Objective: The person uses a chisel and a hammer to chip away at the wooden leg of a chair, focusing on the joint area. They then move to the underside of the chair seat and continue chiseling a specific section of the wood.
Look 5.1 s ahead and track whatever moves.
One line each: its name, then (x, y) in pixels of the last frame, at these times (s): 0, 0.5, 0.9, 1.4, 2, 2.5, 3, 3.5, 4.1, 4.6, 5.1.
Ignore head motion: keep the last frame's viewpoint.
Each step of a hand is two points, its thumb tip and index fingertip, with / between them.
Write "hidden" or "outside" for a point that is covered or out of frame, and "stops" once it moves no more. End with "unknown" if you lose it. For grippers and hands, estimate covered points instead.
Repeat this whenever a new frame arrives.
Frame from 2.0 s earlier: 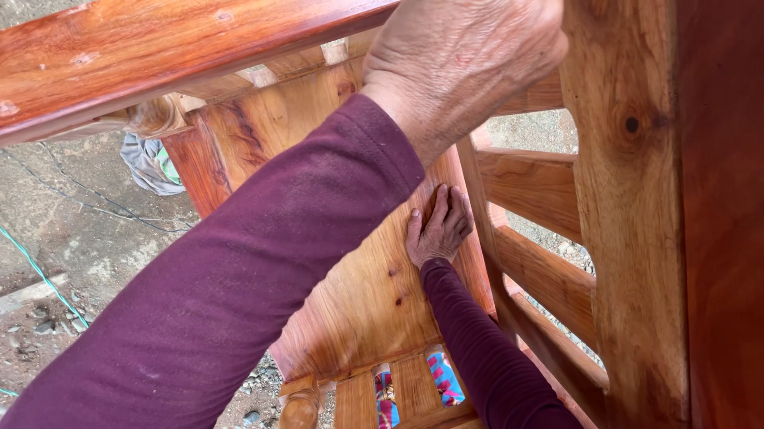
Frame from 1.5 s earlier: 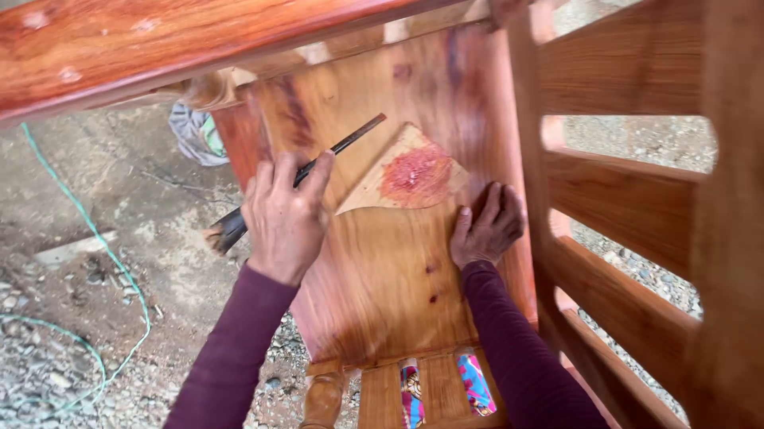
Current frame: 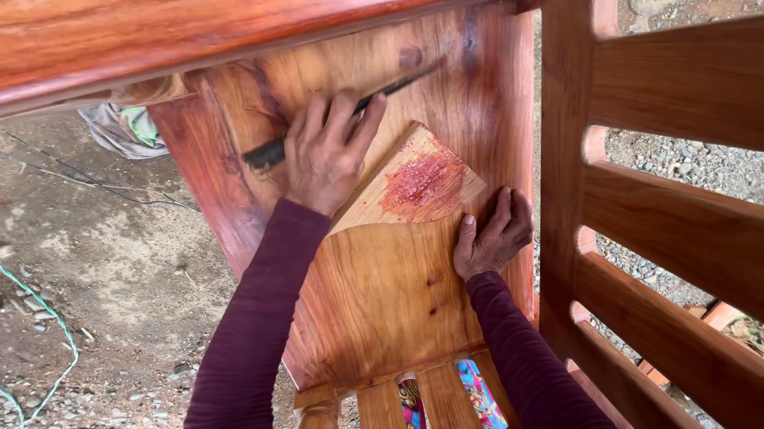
black-handled paintbrush: (334, 117) (352, 74) (350, 72) (351, 81) (353, 81) (368, 82) (355, 86) (369, 77) (360, 76) (370, 79) (384, 84)
left hand: (355, 127)/(376, 94) (392, 65)/(417, 36) (395, 64)/(412, 38) (390, 71)/(414, 40) (395, 69)/(419, 24) (422, 52)/(419, 47) (404, 63)/(408, 39) (415, 71)/(437, 34) (413, 60)/(432, 23) (414, 60)/(429, 23) (413, 77)/(439, 30)

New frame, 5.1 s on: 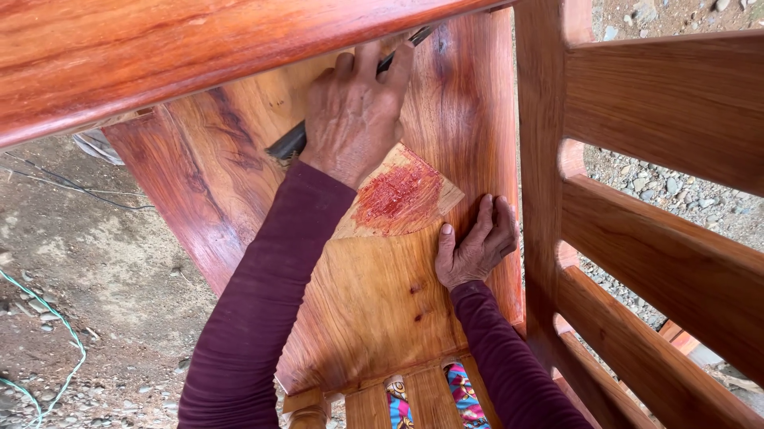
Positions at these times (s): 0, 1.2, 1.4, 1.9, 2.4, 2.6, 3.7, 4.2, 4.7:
black-handled paintbrush: (346, 95) (316, 92) (335, 86) (323, 105) (319, 113) (346, 99) (358, 99) (332, 100) (342, 85)
left hand: (378, 85)/(400, 36) (371, 66)/(380, 30) (386, 64)/(390, 42) (378, 77)/(375, 83) (377, 90)/(379, 96) (400, 76)/(399, 63) (406, 74)/(400, 67) (384, 74)/(384, 75) (395, 66)/(395, 74)

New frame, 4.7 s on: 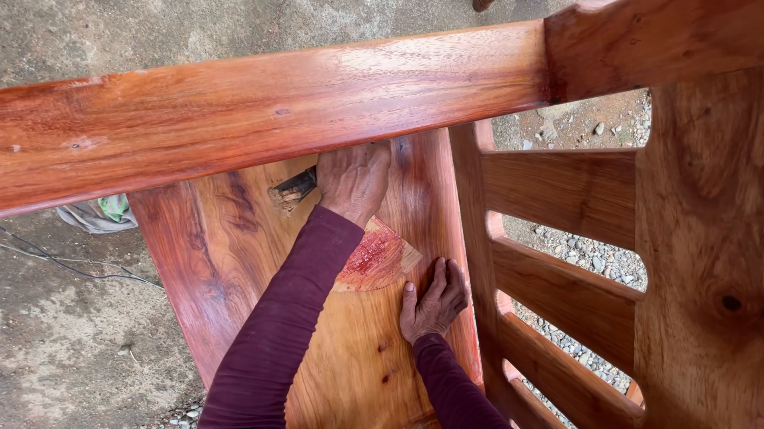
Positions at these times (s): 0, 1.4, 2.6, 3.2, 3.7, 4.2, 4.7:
black-handled paintbrush: (332, 168) (317, 181) (325, 184) (320, 180) (308, 191) (333, 181) (328, 179)
left hand: (371, 157)/(371, 162) (353, 180)/(371, 151) (357, 173)/(370, 140) (351, 174)/(369, 142) (345, 178)/(352, 150) (378, 164)/(377, 154) (365, 167)/(371, 146)

